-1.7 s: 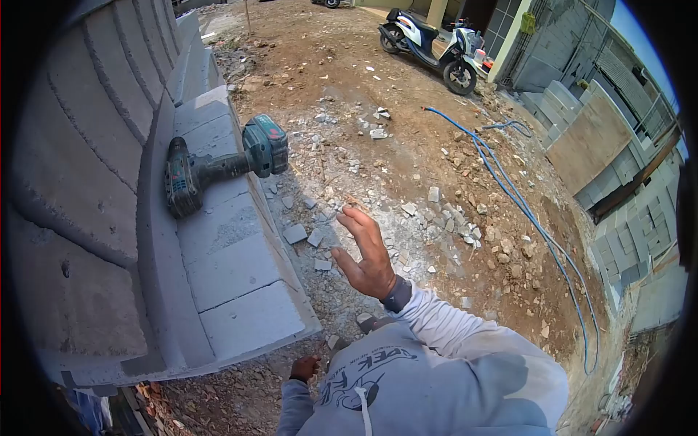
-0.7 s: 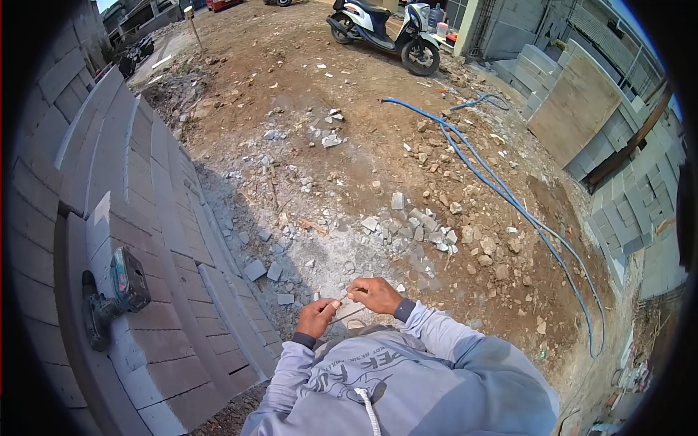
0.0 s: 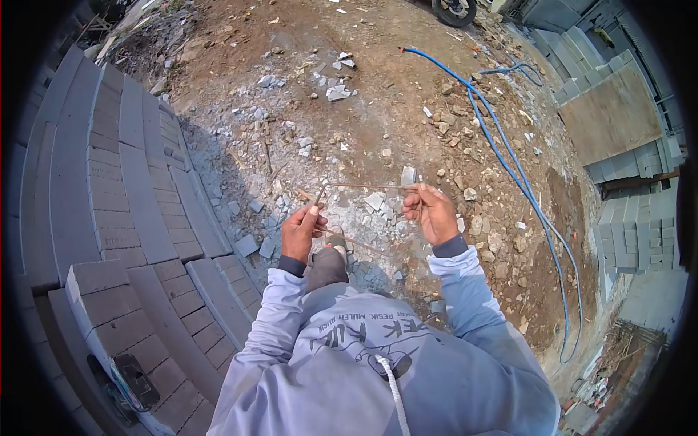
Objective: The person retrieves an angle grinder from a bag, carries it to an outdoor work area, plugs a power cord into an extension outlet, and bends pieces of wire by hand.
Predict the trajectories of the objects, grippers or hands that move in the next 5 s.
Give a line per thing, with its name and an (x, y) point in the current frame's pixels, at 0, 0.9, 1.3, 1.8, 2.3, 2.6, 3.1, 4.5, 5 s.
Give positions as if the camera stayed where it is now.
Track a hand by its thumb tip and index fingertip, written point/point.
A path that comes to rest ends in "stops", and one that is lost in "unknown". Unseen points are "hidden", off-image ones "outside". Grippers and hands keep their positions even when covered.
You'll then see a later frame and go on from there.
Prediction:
thick bent metal wire: (333, 233) (385, 45) (390, 17) outside outside outside outside hidden outside
thin rusty wire: (365, 186) (410, 37) (405, 10) outside outside outside outside hidden hidden
left hand: (313, 209)/(321, 207) (376, 30)/(381, 36) (381, 4)/(386, 11) outside outside outside outside outside outside
right hand: (424, 189)/(410, 192) (446, 44)/(438, 48) (431, 10)/(426, 14) outside outside outside outside outside outside

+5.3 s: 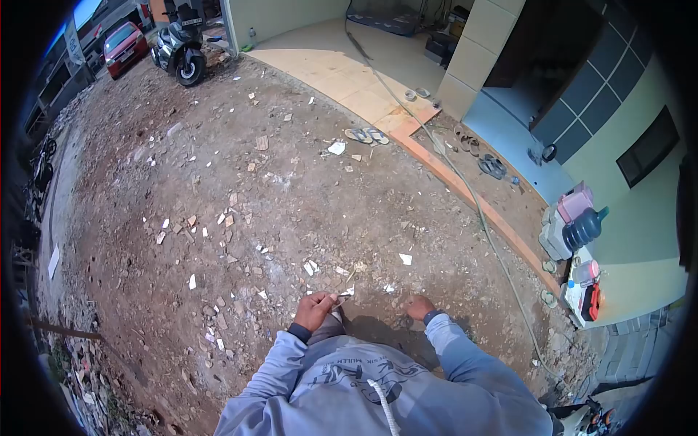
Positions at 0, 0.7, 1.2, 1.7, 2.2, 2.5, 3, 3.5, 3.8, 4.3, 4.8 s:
thick bent metal wire: (339, 304) (318, 113) (303, 69) (309, 41) (332, 24) (336, 22) (344, 22) (351, 7) (357, 17) (385, 8) (402, 11)
thin rusty wire: hidden hidden hidden hidden (363, 52) (366, 46) (370, 38) (373, 32) hidden hidden hidden
left hand: (332, 292)/(335, 302) (314, 108)/(314, 117) (300, 66)/(301, 72) (309, 40)/(308, 43) (332, 23)/(331, 26) (334, 20)/(334, 23) (344, 20)/(343, 23) (351, 7)/(350, 9) (358, 16)/(357, 18) (385, 7)/(383, 9) (402, 10)/(402, 11)
right hand: (402, 303)/(407, 301) (392, 166)/(397, 174) (364, 100)/(367, 105) (356, 75)/(359, 80) (372, 49)/(373, 52) (368, 72)/(371, 77) (370, 51)/(370, 54) (375, 33)/(376, 37) (380, 43)/(380, 45) (403, 38)/(404, 41) (418, 32)/(419, 35)

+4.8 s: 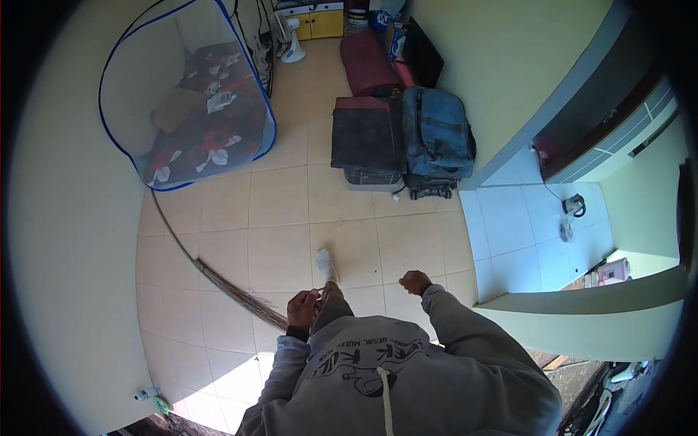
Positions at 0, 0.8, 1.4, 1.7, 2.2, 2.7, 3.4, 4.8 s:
thick bent metal wire: (320, 294) (317, 143) (355, 122) (370, 113) (368, 110) (374, 118) (375, 117) (374, 130)
blue fabric bag with flap: (437, 140) (437, 140) (435, 130) (438, 126) (438, 122) (433, 119) stops
left hand: (315, 290)/(319, 298) (315, 141)/(316, 149) (358, 120)/(358, 126) (369, 111)/(369, 117) (368, 108)/(368, 114) (372, 115)/(372, 122) (375, 115)/(375, 122) (373, 127)/(373, 134)
right hand: (399, 285)/(404, 284) (405, 170)/(410, 174) (422, 124)/(425, 123) (466, 124)/(466, 124) (463, 128)/(463, 128) (440, 110)/(439, 101) (455, 129)/(453, 131) (436, 129)/(442, 135)

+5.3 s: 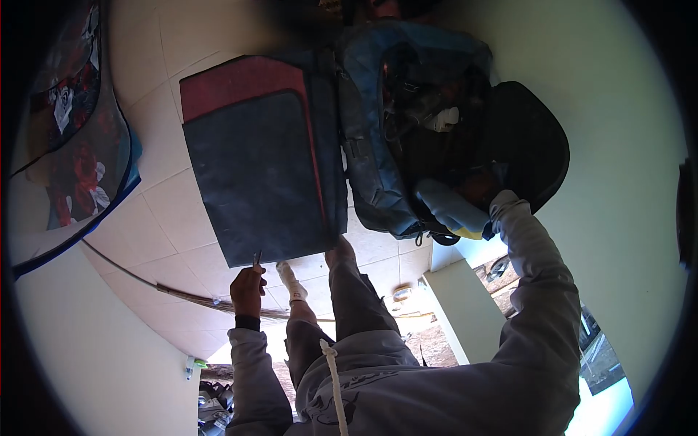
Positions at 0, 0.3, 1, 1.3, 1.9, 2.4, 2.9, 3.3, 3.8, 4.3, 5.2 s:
red and black corded angle grinder: hidden hidden hidden hidden hidden hidden hidden (465, 181) (471, 321) outside (336, 398)
thick bent metal wire: (256, 261) (262, 261) (271, 256) (272, 254) (275, 249) (275, 249) (272, 247) (242, 257) (259, 302) (257, 349) (261, 423)
blue and yellow cloth: (453, 211) (409, 162) stops
left hand: (256, 266)/(264, 273) (259, 267)/(266, 274) (273, 261)/(278, 270) (266, 258)/(272, 268) (272, 255)/(276, 265) (275, 256)/(280, 266) (277, 254)/(282, 264) (243, 262)/(250, 271) (248, 281)/(257, 290) (254, 434)/(289, 394) (241, 419)/(258, 425)
right hand: (457, 191)/(458, 187) (447, 183)/(454, 183) (466, 106)/(477, 99) (462, 95)/(478, 83) (446, 169)/(443, 155) (439, 135)/(448, 133) (436, 148)/(444, 138) (453, 183)/(453, 158) (481, 367)/(493, 293) outside (326, 411)/(352, 395)

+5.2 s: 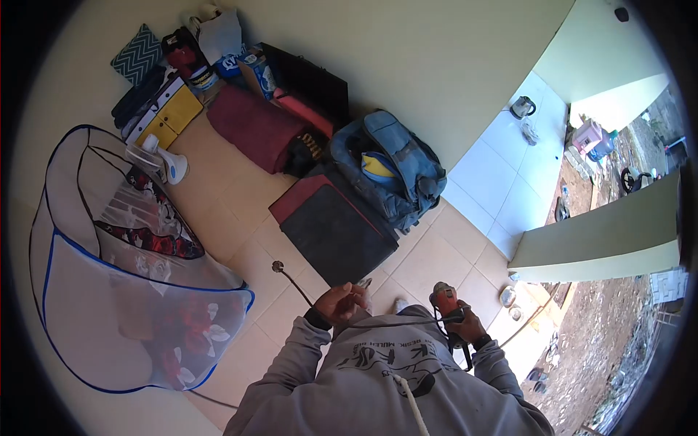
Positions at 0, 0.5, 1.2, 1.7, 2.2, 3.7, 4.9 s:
red and black corded angle grinder: (448, 310) (476, 372) (547, 400) (543, 411) (560, 418) (591, 408) (581, 413)
thick bent metal wire: (362, 287) (459, 311) (562, 354) (592, 354) (599, 375) (612, 357) (609, 373)
left hand: (344, 284)/(361, 291) (454, 306)/(451, 322) (570, 336)/(562, 346) (589, 362)/(583, 364) (602, 373)/(596, 376) (613, 357)/(609, 360) (611, 373)/(607, 374)
right hand: (449, 328)/(462, 302) (471, 385)/(483, 374) (545, 416)/(542, 404) (544, 416)/(537, 417) (562, 421)/(556, 421) (594, 408)/(587, 413) (584, 413)/(576, 417)

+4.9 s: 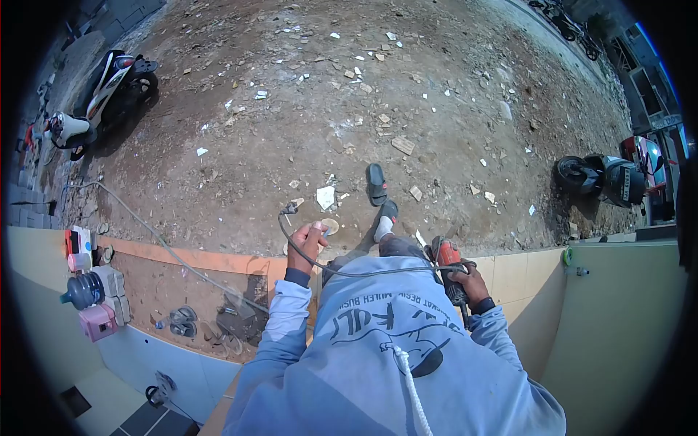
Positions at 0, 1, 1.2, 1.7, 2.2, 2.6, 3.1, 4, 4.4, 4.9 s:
red and black corded angle grinder: (450, 268) (500, 198) (497, 204) (499, 209) (501, 201) (489, 150) (447, 60) outside outside outside
thick bent metal wire: (321, 229) (456, 114) (470, 114) (483, 110) (479, 102) (437, 53) (379, 3) outside outside outside
left hand: (317, 223)/(325, 230) (453, 98)/(451, 116) (466, 96)/(461, 115) (481, 98)/(474, 113) (479, 93)/(473, 105) (447, 69)/(445, 69) (381, 6)/(384, 10) outside outside outside
right hand: (452, 276)/(458, 262) (502, 201)/(503, 203) (498, 206)/(499, 209) (499, 210)/(500, 214) (501, 201)/(503, 206) (490, 152)/(490, 153) (452, 61)/(452, 62) outside outside outside

